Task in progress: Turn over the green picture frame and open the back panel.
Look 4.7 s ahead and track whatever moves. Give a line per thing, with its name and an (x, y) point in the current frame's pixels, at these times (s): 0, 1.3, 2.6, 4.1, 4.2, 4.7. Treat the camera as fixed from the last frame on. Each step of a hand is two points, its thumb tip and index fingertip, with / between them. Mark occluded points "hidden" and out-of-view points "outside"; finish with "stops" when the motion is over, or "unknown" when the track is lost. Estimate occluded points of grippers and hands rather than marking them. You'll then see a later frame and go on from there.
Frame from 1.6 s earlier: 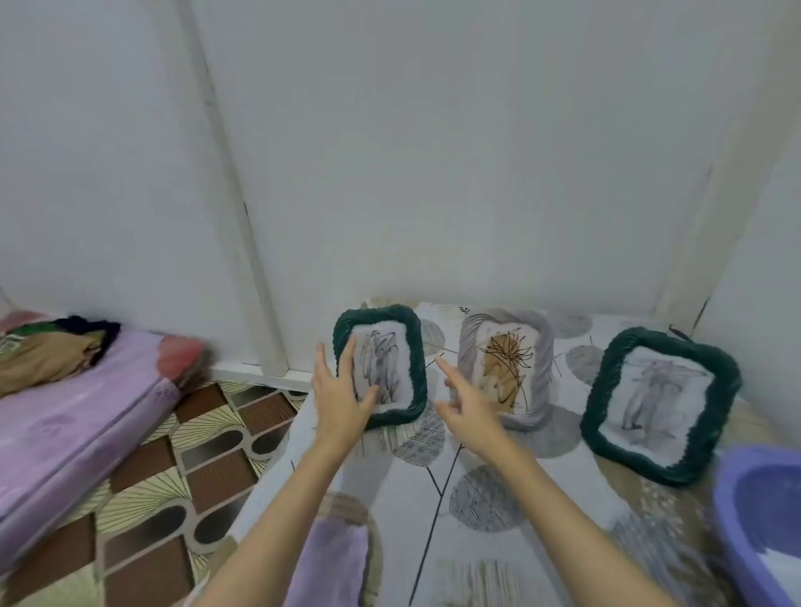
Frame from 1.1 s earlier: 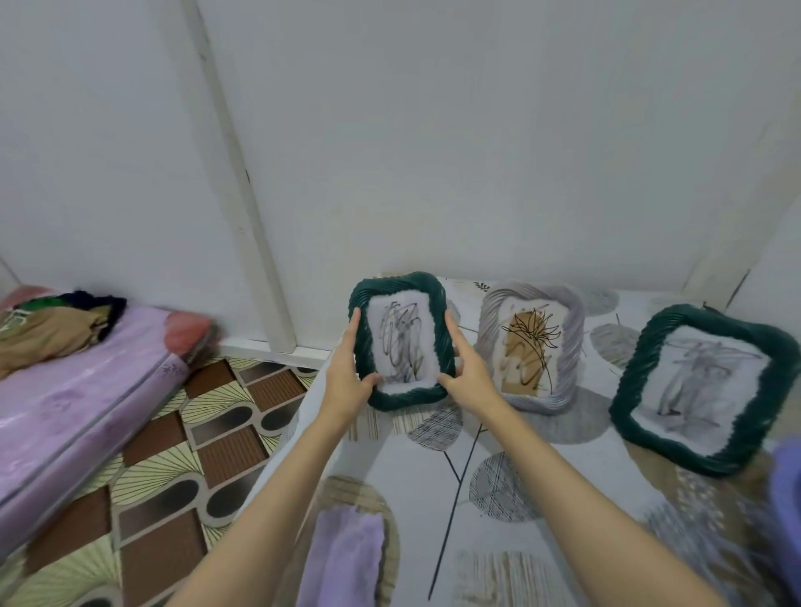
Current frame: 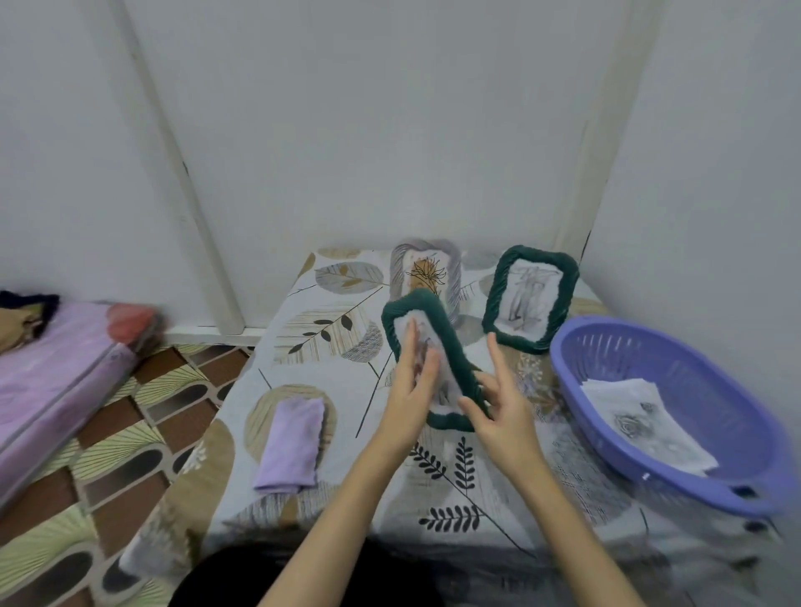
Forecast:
green rope-edged picture frame: (433, 360) (427, 420) (420, 416) stops
left hand: (447, 347)/(416, 310) (411, 414)/(394, 382) (369, 370)/(361, 352) (406, 396)/(401, 368) (406, 398)/(399, 371) (416, 472)/(401, 446)
right hand: (455, 400)/(489, 333) (420, 430)/(446, 390) (406, 420)/(438, 384) (422, 405)/(449, 369) (428, 411)/(454, 370) (446, 472)/(453, 441)

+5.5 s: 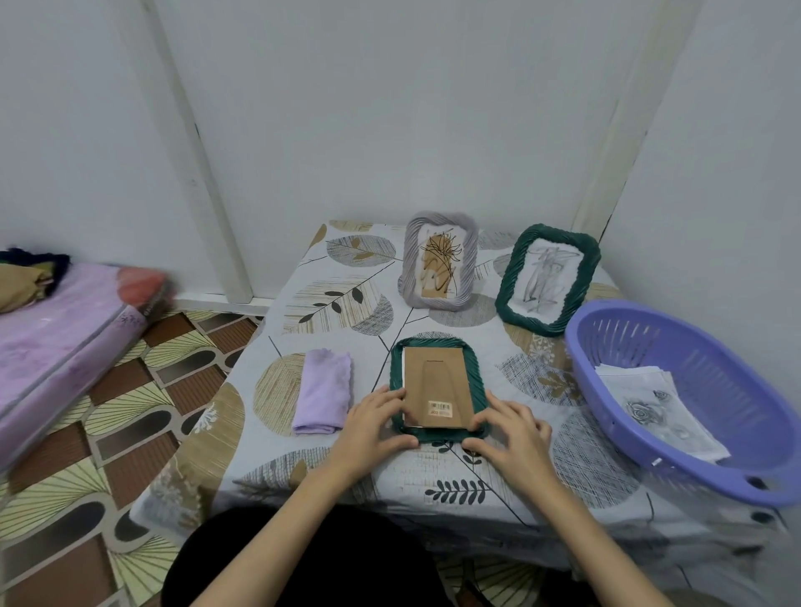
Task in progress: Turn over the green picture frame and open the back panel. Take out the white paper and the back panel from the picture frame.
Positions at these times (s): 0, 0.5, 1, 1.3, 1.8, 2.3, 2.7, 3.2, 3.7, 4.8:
brown cardboard back panel: (437, 388) (437, 388) (432, 384) (433, 372) (492, 370) (503, 385) (488, 394) stops
white paper with gray abstract sketch: hidden hidden hidden hidden (424, 386) (424, 386) (424, 386) (424, 386) (420, 379) (585, 397)
left hand: (418, 441)/(413, 419) (418, 408)/(401, 374) (405, 435)/(400, 365) (407, 436)/(401, 365) (402, 436)/(407, 379) (402, 435)/(408, 379) (387, 430)/(389, 376) (412, 393)/(385, 370) (410, 392)/(415, 347) (570, 412)/(545, 375)
right hand: (459, 441)/(467, 432) (458, 404)/(472, 389) (416, 403)/(456, 385) (423, 393)/(455, 382) (472, 389)/(512, 374) (484, 409)/(518, 392) (463, 412)/(500, 387) (433, 418)/(439, 385) (433, 417)/(440, 384) (609, 384)/(597, 349)

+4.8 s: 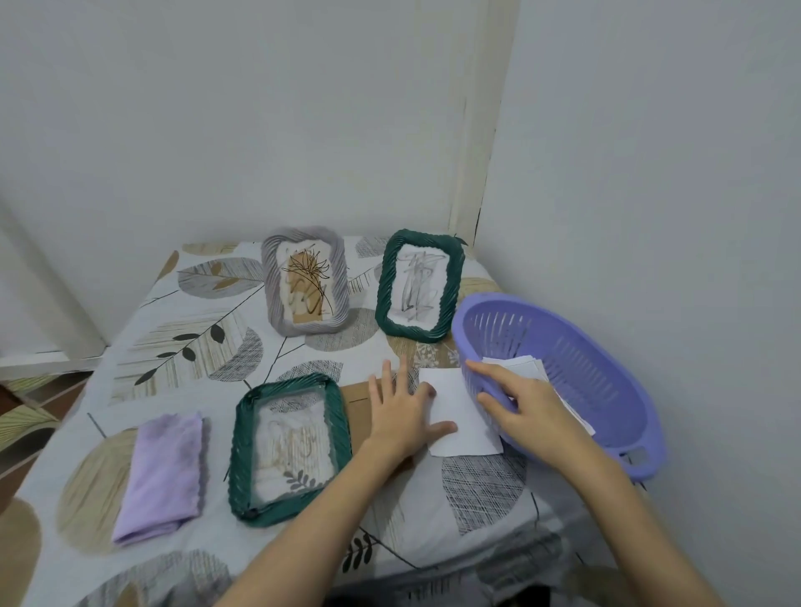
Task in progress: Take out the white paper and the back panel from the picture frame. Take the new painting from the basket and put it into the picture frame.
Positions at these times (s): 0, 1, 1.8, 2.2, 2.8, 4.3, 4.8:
paper with gray flower drawing: (536, 382) (536, 382) (536, 382) (522, 403) (524, 405) (344, 385) (266, 417)
left hand: (455, 423)/(429, 387) (299, 458)/(271, 413) (433, 374)/(419, 341) (489, 391)/(456, 342) (490, 391)/(456, 340) (327, 386)/(310, 329) (268, 437)/(270, 399)
right hand: (478, 394)/(464, 359) (320, 476)/(332, 456) (512, 389)/(511, 356) (538, 433)/(545, 373) (537, 430)/(557, 388) (378, 390)/(367, 361) (309, 429)/(309, 390)

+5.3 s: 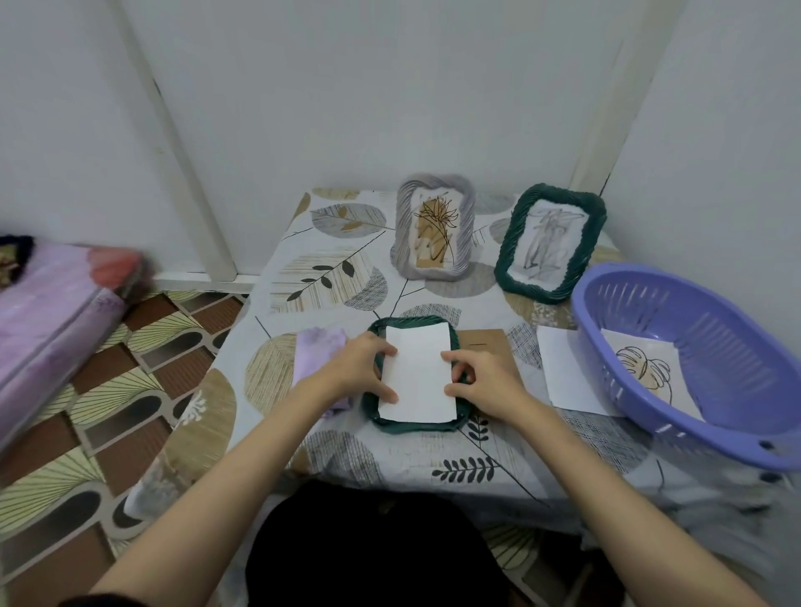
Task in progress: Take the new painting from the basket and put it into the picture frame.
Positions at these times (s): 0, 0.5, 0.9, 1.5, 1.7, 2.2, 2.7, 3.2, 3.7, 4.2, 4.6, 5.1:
brown cardboard back panel: (491, 365) (491, 365) (491, 365) (491, 365) (491, 365) (491, 365) (493, 366) (443, 365) (412, 370) stops
paper with gray flower drawing: (417, 373) (414, 366) (410, 367) (406, 360) (400, 356) (400, 356) (400, 356) (400, 356) hidden hidden hidden hidden
left hand: (396, 398)/(396, 350) (400, 404)/(395, 346) (397, 409)/(393, 347) (401, 407)/(395, 339) (401, 410)/(395, 339) (401, 408)/(395, 338) (402, 409)/(396, 338) (399, 398)/(391, 328) (387, 398)/(384, 333) (386, 394)/(384, 335) (387, 401)/(383, 335) (410, 402)/(403, 338)
right hand: (445, 384)/(441, 350) (437, 397)/(435, 356) (435, 391)/(433, 359) (418, 378)/(424, 342) (434, 333)/(439, 306) (471, 335)/(495, 327) (476, 354)/(504, 353) (427, 349)/(441, 324) (395, 353)/(410, 337) (396, 353)/(412, 339) (403, 355)/(415, 338) (446, 368)/(429, 349)

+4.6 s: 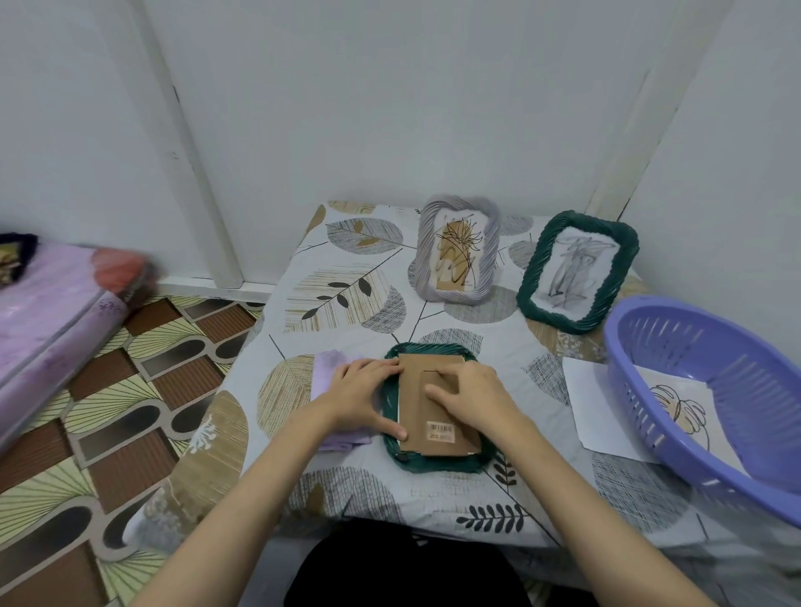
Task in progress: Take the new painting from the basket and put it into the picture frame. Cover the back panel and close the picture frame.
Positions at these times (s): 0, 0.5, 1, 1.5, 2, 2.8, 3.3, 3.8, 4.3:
left hand: (408, 435)/(404, 362) (433, 438)/(424, 365) (432, 437)/(425, 365) (433, 439)/(426, 366) (414, 379)/(400, 340) (414, 379)/(407, 346) (414, 376)/(404, 344) (450, 444)/(439, 386) (450, 444)/(439, 387)
right hand: (426, 387)/(437, 367) (470, 401)/(451, 379) (452, 369)/(457, 347) (455, 371)/(466, 338) (453, 377)/(456, 360) (452, 378)/(457, 361) (455, 380)/(458, 359) (473, 456)/(465, 421) (473, 451)/(466, 430)

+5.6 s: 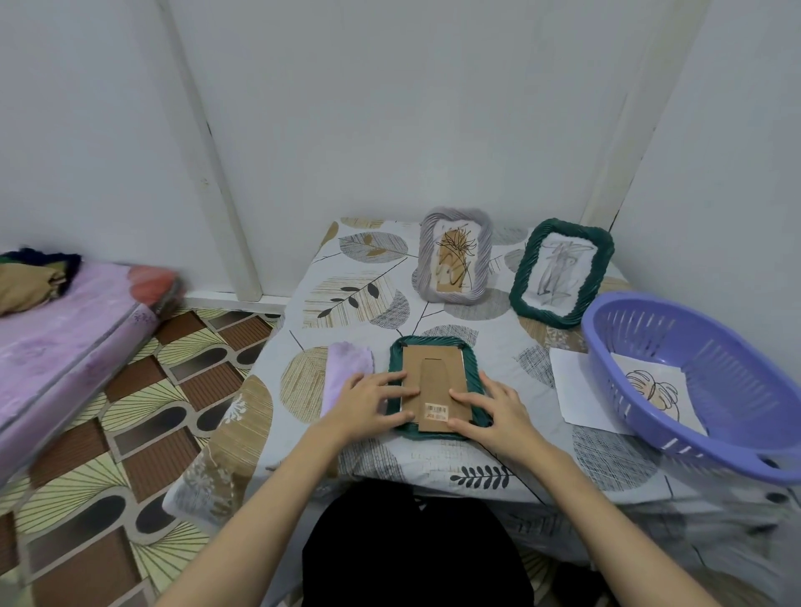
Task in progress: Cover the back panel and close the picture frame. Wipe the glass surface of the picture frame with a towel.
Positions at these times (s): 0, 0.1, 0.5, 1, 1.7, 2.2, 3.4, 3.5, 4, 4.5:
green rope-edged picture frame: (437, 387) (437, 387) (436, 388) (444, 371) (464, 399) (467, 409) stops
brown cardboard back panel: (436, 387) (436, 387) (434, 387) (447, 372) hidden hidden hidden hidden hidden hidden
folded lilac towel: (345, 377) (345, 377) (345, 377) (345, 377) (353, 382) (425, 354) (492, 392) (487, 392) (467, 402) (463, 393)
left hand: (417, 413)/(419, 385) (412, 399)/(410, 370) (418, 409)/(401, 364) (428, 364)/(425, 321) (339, 371)/(336, 353) (421, 356)/(420, 324) (436, 395)/(437, 362) (442, 418)/(437, 363) (436, 441)/(434, 358) (437, 441)/(434, 357)
right hand: (448, 423)/(448, 389) (448, 423)/(448, 390) (446, 421)/(455, 383) (461, 357)/(460, 320) (490, 403)/(499, 365) (490, 374)/(501, 361) (476, 409)/(480, 380) (476, 402)/(476, 376) (470, 407)/(462, 391) (468, 400)/(462, 383)

